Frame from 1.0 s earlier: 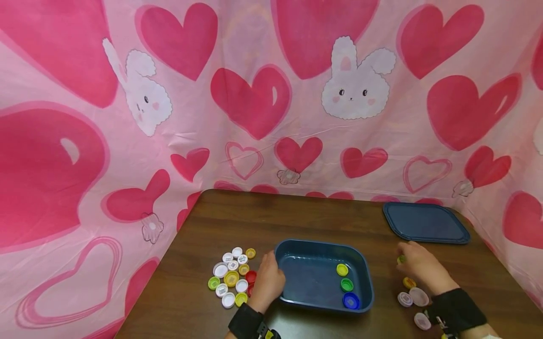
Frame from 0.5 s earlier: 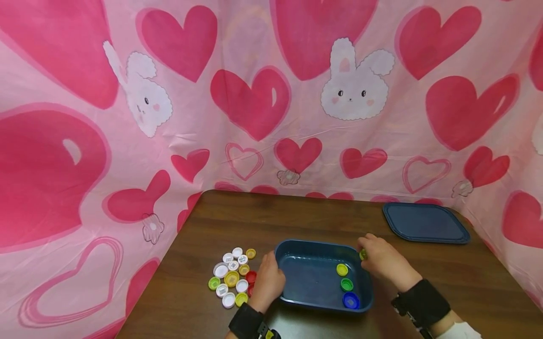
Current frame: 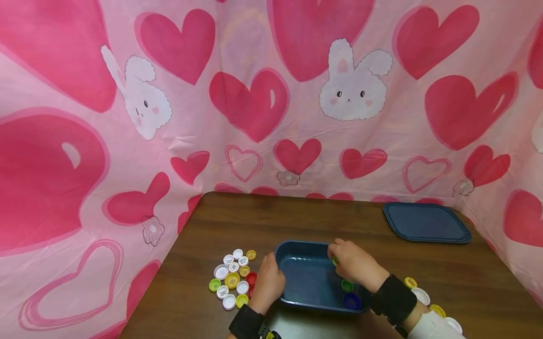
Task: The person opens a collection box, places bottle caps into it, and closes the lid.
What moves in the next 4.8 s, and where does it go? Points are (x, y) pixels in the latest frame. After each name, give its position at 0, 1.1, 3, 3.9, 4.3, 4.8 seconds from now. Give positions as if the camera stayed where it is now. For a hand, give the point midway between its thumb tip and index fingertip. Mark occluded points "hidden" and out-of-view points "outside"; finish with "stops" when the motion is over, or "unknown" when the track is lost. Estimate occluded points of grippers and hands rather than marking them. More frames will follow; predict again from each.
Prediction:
lime green bottle cap: (335, 261) (331, 272) stops
small gold bottle cap: (411, 282) hidden hidden (360, 257) (349, 270) (335, 285)
right hand: (333, 268) (344, 258) (403, 282) (357, 267) (333, 278) (327, 282)

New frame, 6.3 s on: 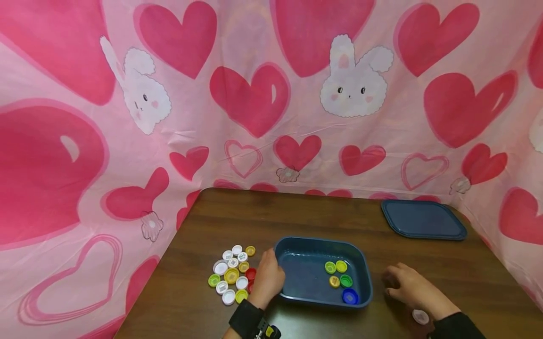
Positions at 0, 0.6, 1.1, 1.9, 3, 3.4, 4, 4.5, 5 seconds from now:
small white printed bottle cap: hidden hidden (392, 282) hidden (333, 296) stops
large white bottle cap: (417, 293) (417, 293) (417, 293) (417, 293) (417, 293) (417, 293) (413, 288) (410, 285) (388, 263)
right hand: (382, 288) (385, 295) (385, 287) (339, 287) (361, 263) (400, 276) (402, 288) (406, 290) (384, 268)

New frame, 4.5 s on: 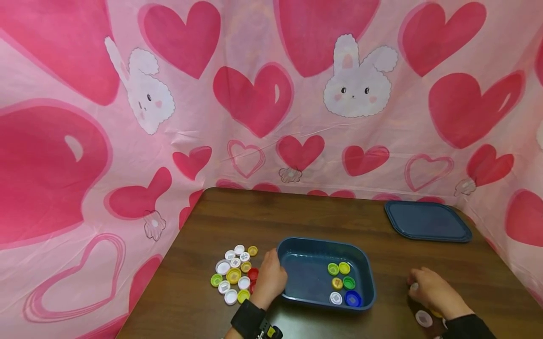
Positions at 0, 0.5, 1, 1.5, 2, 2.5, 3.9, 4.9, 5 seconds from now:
large white bottle cap: (414, 287) (392, 265) (349, 253) (339, 258) (329, 262) (319, 266) stops
yellow bottle cap: (437, 313) (437, 313) (437, 313) (437, 313) (437, 313) (437, 313) (437, 313) (435, 305) (435, 302)
right hand: (410, 292) (387, 269) (343, 261) (319, 267) (312, 270) (314, 261) (429, 296) (432, 309) (432, 307)

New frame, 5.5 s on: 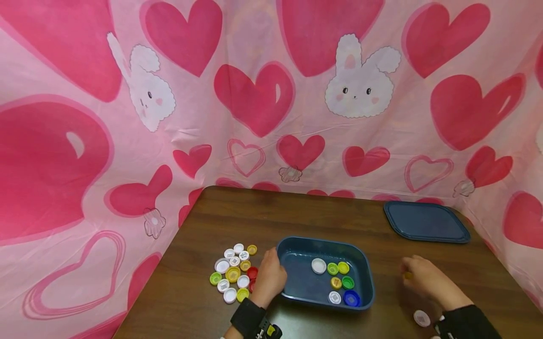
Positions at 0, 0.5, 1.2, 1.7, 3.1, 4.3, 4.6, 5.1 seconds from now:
yellow bottle cap: (407, 275) (350, 259) (320, 272) (322, 286) stops
small white printed bottle cap: (422, 318) (422, 318) (422, 318) hidden hidden (391, 281) (344, 270) (316, 263)
right hand: (403, 281) (344, 268) (316, 280) (324, 273) (404, 311) (383, 289) (340, 279) (314, 275)

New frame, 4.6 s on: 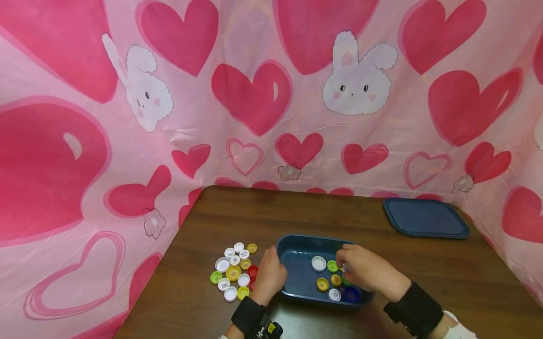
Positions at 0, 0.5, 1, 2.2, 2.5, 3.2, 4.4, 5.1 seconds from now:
small white printed bottle cap: (344, 267) (316, 261) stops
plain white bottle cap: (448, 318) (448, 318) (448, 318) (448, 318) (448, 318) hidden hidden (341, 267)
right hand: (339, 276) (314, 272) (314, 266) unknown

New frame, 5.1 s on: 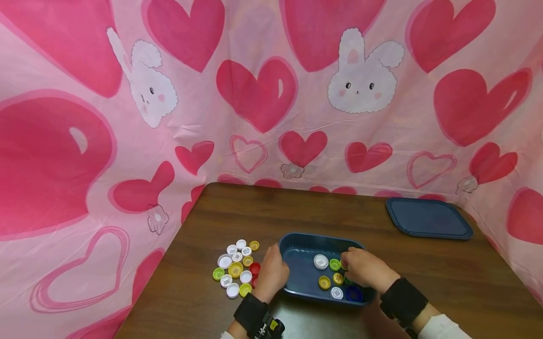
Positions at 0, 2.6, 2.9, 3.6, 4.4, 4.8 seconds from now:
plain white bottle cap: (344, 266) (353, 276) stops

